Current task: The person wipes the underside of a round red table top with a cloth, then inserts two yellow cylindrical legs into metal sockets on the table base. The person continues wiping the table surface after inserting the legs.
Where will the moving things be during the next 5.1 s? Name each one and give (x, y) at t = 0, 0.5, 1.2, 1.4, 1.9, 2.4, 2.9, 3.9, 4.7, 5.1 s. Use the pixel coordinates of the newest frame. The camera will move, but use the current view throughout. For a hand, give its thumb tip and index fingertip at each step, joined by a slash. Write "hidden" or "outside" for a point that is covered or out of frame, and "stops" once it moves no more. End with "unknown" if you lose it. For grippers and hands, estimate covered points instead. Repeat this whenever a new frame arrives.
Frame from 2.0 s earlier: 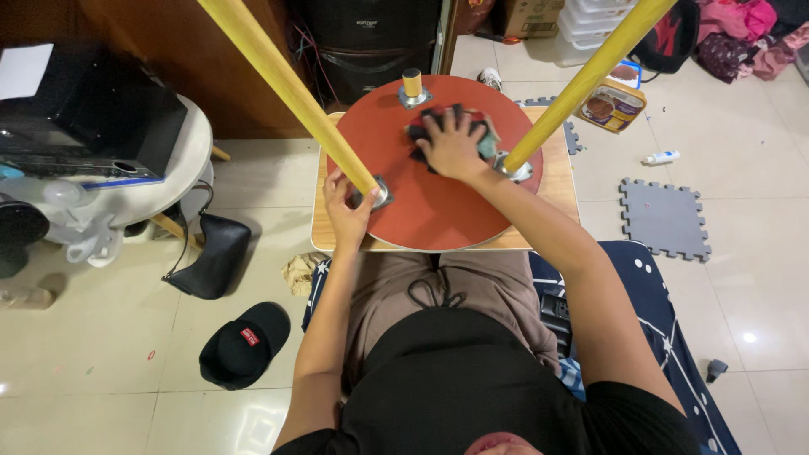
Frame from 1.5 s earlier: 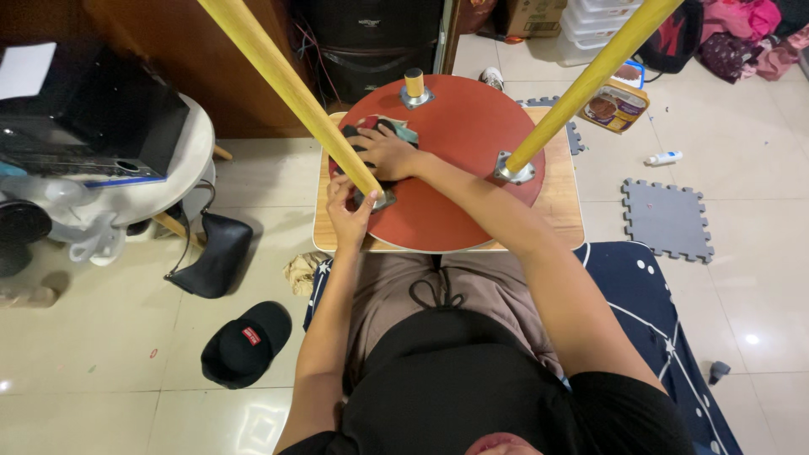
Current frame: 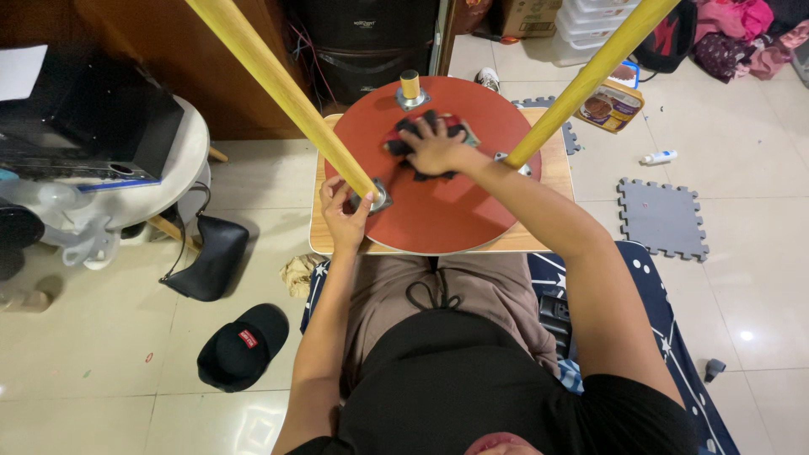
black, red and green cleaning cloth: (431, 143) (463, 101) (476, 94) (498, 107) (450, 139) (421, 197) (413, 224) (475, 200) (466, 196) (491, 202)
right hand: (410, 160)/(404, 131) (428, 112)/(431, 91) (450, 101)/(450, 80) (466, 113)/(478, 82) (422, 151)/(421, 126) (393, 219)/(392, 188) (380, 242)/(381, 212) (448, 215)/(444, 183) (441, 214)/(432, 182) (477, 223)/(463, 192)

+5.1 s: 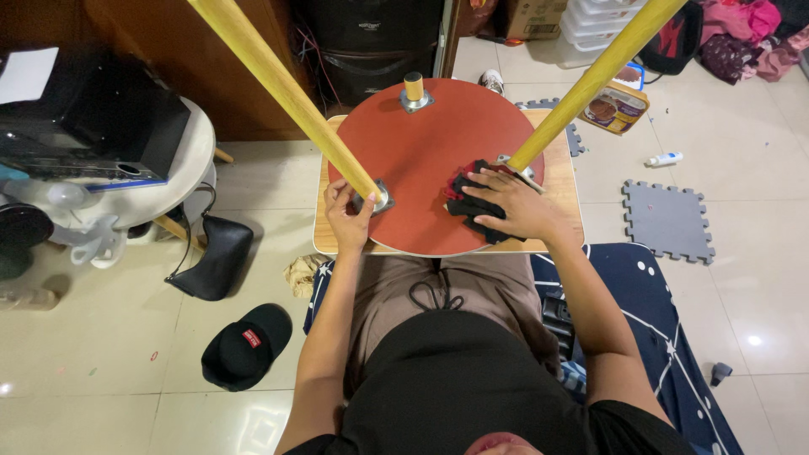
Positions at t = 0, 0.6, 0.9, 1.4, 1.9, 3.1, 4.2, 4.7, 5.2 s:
black, red and green cleaning cloth: (493, 201) (438, 192) (422, 164) (468, 122) (481, 105) (485, 117) (382, 155) (369, 137) (384, 123)
right hand: (479, 221)/(465, 191) (417, 213)/(403, 183) (400, 182)/(390, 154) (438, 119)/(452, 97) (454, 100)/(465, 80) (450, 107)/(472, 87) (360, 180)/(343, 167) (346, 159)/(334, 140) (360, 135)/(355, 114)

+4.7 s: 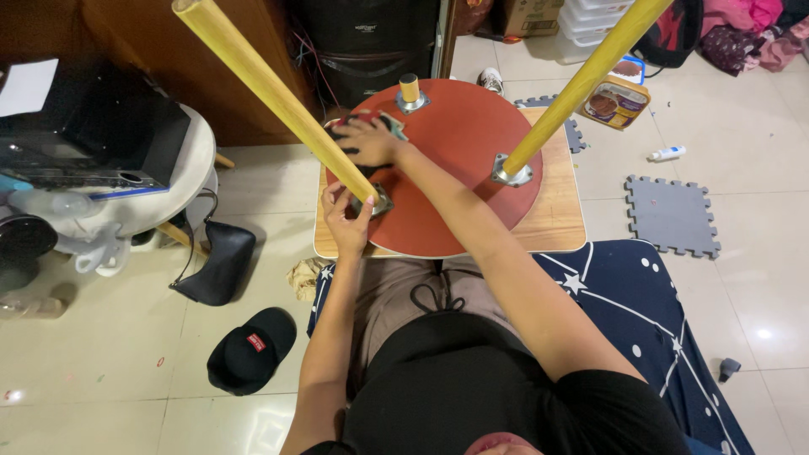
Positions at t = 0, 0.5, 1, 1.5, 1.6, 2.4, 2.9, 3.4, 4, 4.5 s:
black, red and green cleaning cloth: (365, 142) (381, 127) (364, 161) (432, 143) (454, 135) (423, 178) (431, 206) (481, 195) (444, 214) (427, 218)
right hand: (343, 165)/(331, 146) (356, 140)/(351, 119) (354, 184)/(334, 165) (407, 158)/(400, 133) (427, 147)/(424, 123) (401, 197)/(393, 168) (406, 225)/(401, 192) (456, 210)/(455, 178) (417, 230)/(416, 196) (405, 239)/(400, 203)

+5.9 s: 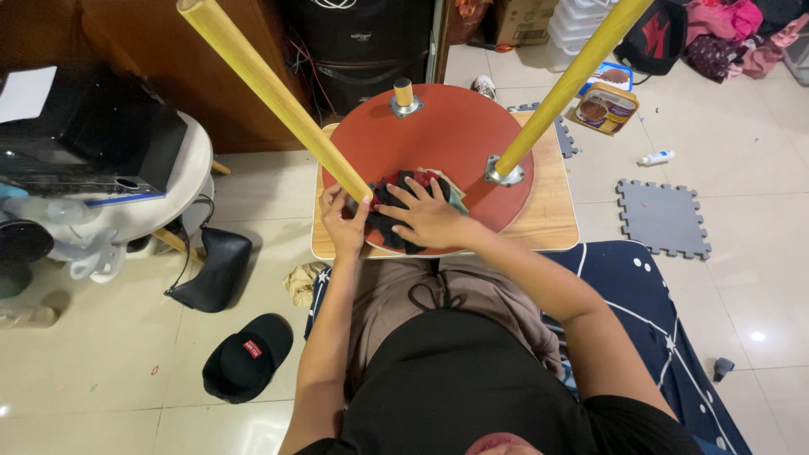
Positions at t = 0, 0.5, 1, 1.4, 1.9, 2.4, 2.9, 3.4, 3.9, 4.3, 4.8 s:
black, red and green cleaning cloth: (417, 209) (453, 147) (500, 132) (505, 136) (490, 115) (454, 103) (449, 113) (398, 144) (374, 122) (373, 121) (343, 159)
right hand: (397, 233)/(380, 210) (426, 153)/(430, 128) (477, 120)/(508, 110) (476, 126)/(501, 117) (464, 109)/(484, 92) (428, 106)/(427, 89) (421, 121)/(423, 97) (370, 154)/(372, 130) (358, 140)/(362, 117) (357, 131)/(350, 116) (340, 190)/(325, 163)

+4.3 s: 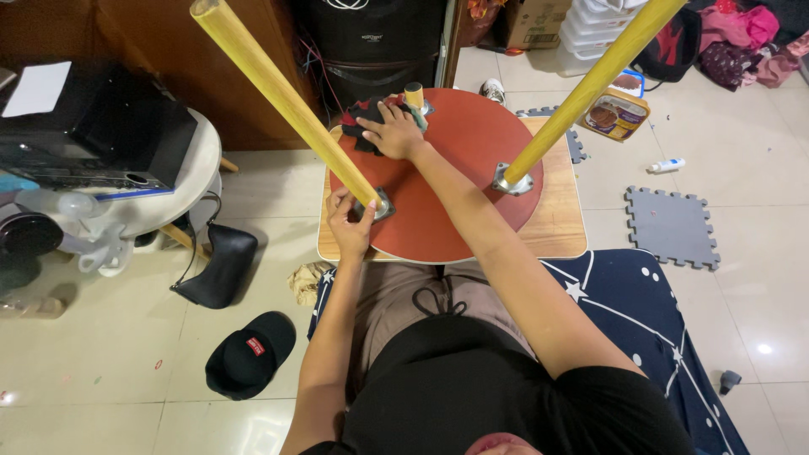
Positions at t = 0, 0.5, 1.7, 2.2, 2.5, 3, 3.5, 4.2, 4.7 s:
black, red and green cleaning cloth: (382, 125) (350, 163) (381, 132) (389, 157) (389, 167) (455, 128) (444, 128) (400, 163) (465, 140)
right hand: (365, 135)/(358, 120) (347, 194)/(333, 167) (365, 145)/(359, 124) (373, 176)/(358, 159) (376, 186)/(359, 171) (431, 135)/(433, 115) (421, 138)/(418, 116) (379, 183)/(366, 161) (438, 150)/(437, 126)

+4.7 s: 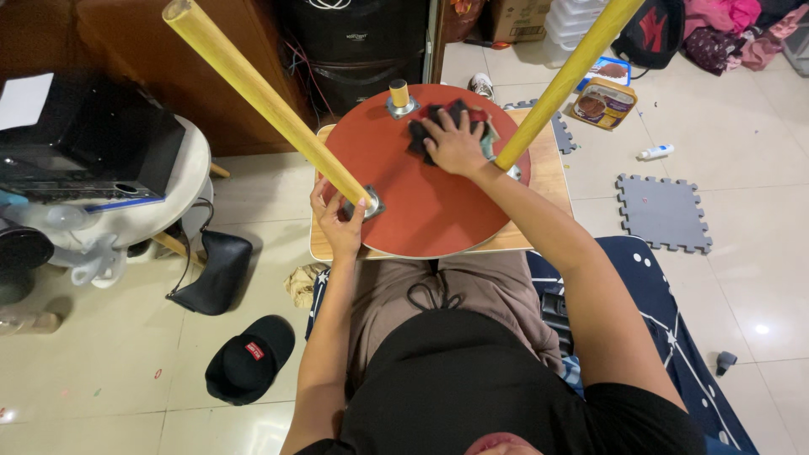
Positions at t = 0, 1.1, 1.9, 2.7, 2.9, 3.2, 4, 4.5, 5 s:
black, red and green cleaning cloth: (453, 134) (418, 211) (475, 199) (436, 193) (433, 169) (461, 134) (496, 126) (477, 107) (453, 94)
right hand: (426, 145)/(424, 121) (394, 236)/(383, 205) (449, 222)/(443, 190) (417, 218)/(405, 188) (413, 192)/(406, 162) (434, 141)/(440, 117) (458, 125)/(492, 106) (443, 106)/(459, 88) (426, 102)/(429, 85)

